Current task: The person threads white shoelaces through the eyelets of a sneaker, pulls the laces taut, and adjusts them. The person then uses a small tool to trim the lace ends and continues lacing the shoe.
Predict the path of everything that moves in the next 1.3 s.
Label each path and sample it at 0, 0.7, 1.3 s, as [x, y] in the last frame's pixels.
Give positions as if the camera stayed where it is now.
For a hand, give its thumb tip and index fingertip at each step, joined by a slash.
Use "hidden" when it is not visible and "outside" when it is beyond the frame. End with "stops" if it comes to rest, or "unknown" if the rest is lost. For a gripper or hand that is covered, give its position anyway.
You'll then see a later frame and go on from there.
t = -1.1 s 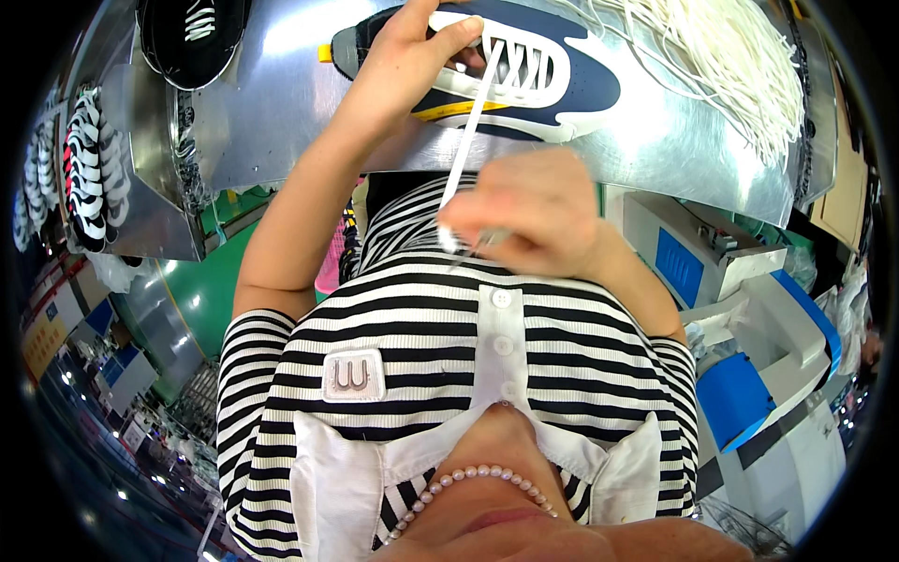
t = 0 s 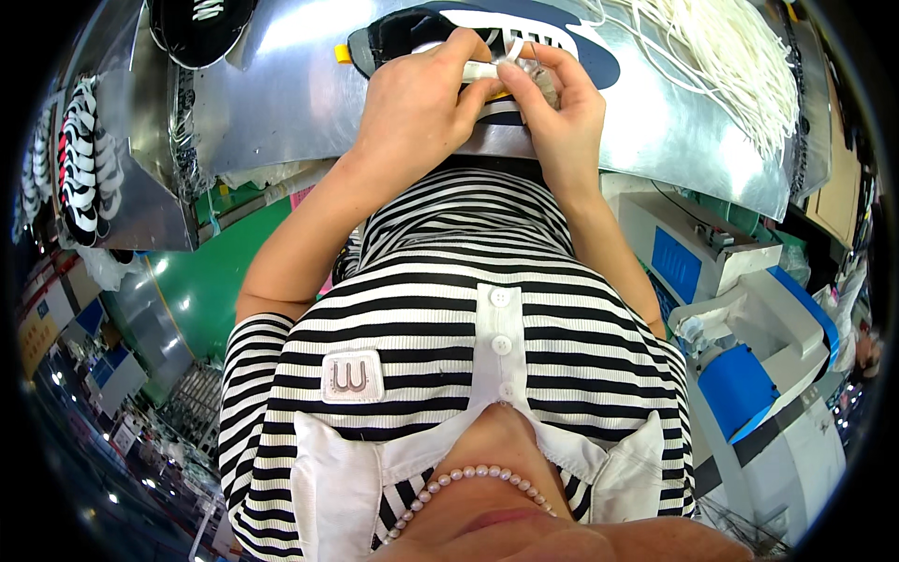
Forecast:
navy and white sneaker: [485, 56] [488, 52] [493, 80]
white shoelace: [508, 56] [515, 45] [527, 81]
left hand: [493, 86]/[478, 65] [501, 102]/[503, 74] [462, 123]/[470, 73]
right hand: [504, 75]/[513, 67] [509, 84]/[516, 89] [582, 46]/[586, 33]

